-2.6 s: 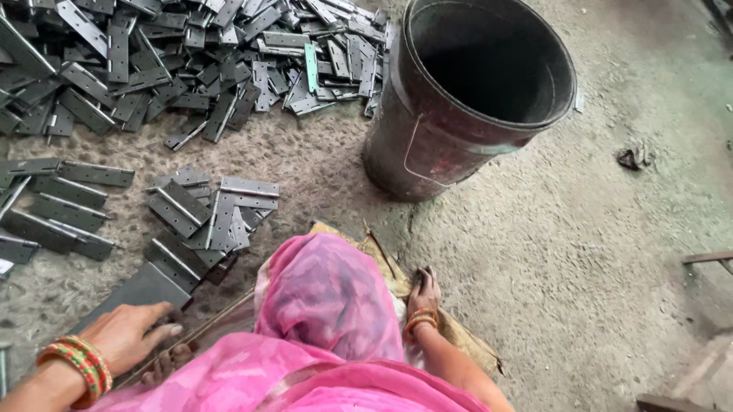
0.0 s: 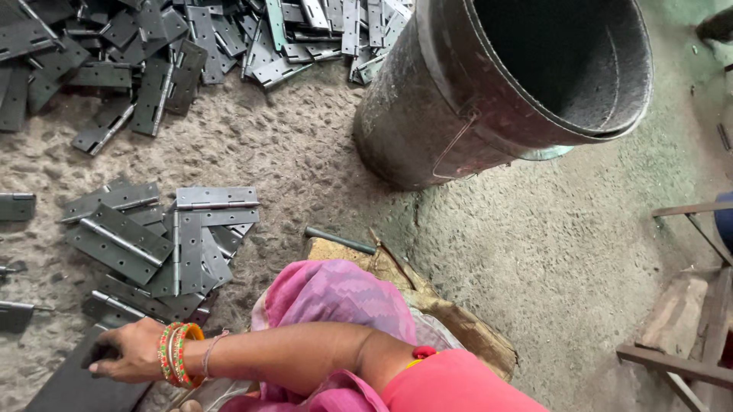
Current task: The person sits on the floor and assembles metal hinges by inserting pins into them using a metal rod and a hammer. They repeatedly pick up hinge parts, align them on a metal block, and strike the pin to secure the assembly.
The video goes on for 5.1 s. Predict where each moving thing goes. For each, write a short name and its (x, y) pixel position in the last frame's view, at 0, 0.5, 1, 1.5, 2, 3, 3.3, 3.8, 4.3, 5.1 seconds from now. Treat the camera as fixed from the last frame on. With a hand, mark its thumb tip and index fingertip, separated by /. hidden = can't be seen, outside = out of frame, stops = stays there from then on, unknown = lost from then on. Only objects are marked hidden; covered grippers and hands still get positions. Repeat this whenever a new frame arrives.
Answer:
dark steel hinge with pin: hidden hidden outside (121, 351) (131, 376) (56, 320) (51, 326) (51, 336) (47, 345) (50, 350)
right hand: (81, 373)/(87, 357) (99, 395)/(102, 381) (112, 390)/(114, 371) (108, 365)/(110, 343) (126, 382)/(121, 373) (75, 318)/(62, 316) (71, 324)/(57, 328) (65, 337)/(41, 340) (64, 347)/(30, 347) (66, 349)/(38, 353)

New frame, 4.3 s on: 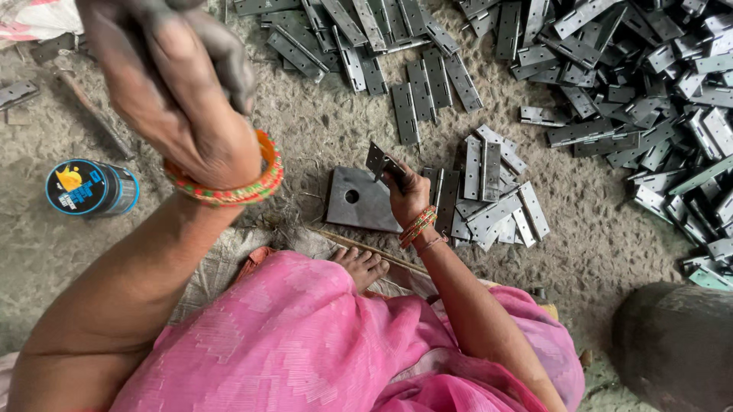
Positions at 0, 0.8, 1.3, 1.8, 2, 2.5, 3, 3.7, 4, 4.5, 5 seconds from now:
long steel bolt: (143, 14) (270, 79) (319, 75) (377, 186) (379, 129) (369, 177) (149, 83) outside (367, 181) (271, 137) (283, 153)
dark steel hinge with pin: (387, 166) (385, 169) (382, 172) (387, 180) (386, 178) (386, 182) (387, 180) (384, 181) (386, 185) (396, 199) (414, 207)
left hand: (214, 72)/(229, 62) (300, 135)/(307, 110) (310, 102)/(312, 111) (359, 205)/(353, 192) (347, 156)/(348, 148) (349, 198)/(345, 188) (252, 136)/(242, 106) (269, 146)/(264, 114) (346, 200)/(344, 183) (265, 156)/(262, 153) (395, 195)/(393, 200)
right hand: (386, 175)/(385, 159) (386, 177)/(383, 164) (385, 180)/(381, 169) (386, 187)/(384, 181) (385, 186)/(385, 180) (385, 187)/(386, 179) (385, 187)/(386, 179) (383, 186)/(384, 176) (384, 190)/(385, 181) (400, 201)/(401, 196) (431, 214)/(426, 212)

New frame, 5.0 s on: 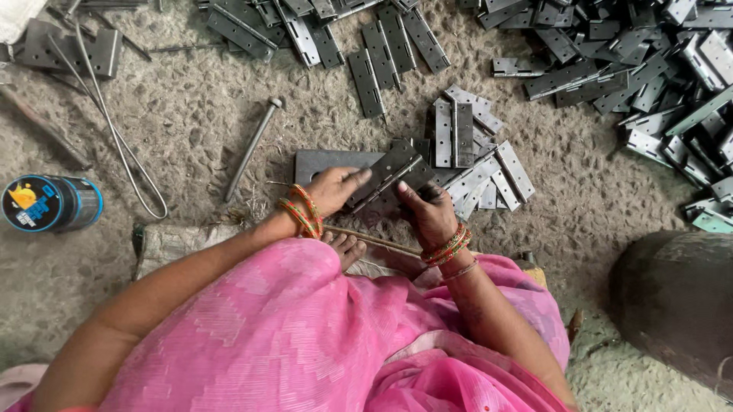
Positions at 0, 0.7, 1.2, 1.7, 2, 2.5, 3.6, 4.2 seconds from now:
dark steel hinge with pin: (387, 181) (459, 165) (453, 129) (453, 129) (453, 129) (453, 129) hidden hidden
grey steel hinge with pin: (365, 84) (365, 84) (370, 79) (338, 110) (318, 34) (347, 179) (387, 159) (391, 149)
left hand: (365, 170)/(366, 175) (360, 115)/(346, 116) (365, 114)/(334, 75) (336, 113)/(330, 118) (305, 62)/(306, 52) (327, 205)/(319, 193) (375, 165)/(365, 163) (309, 108)/(310, 109)
right hand: (403, 186)/(399, 184) (469, 162)/(478, 146) (468, 159)/(482, 137) (416, 172)/(411, 161) (390, 188)/(382, 180) (363, 201)/(359, 194) (394, 163)/(389, 154) (407, 150)/(404, 149)

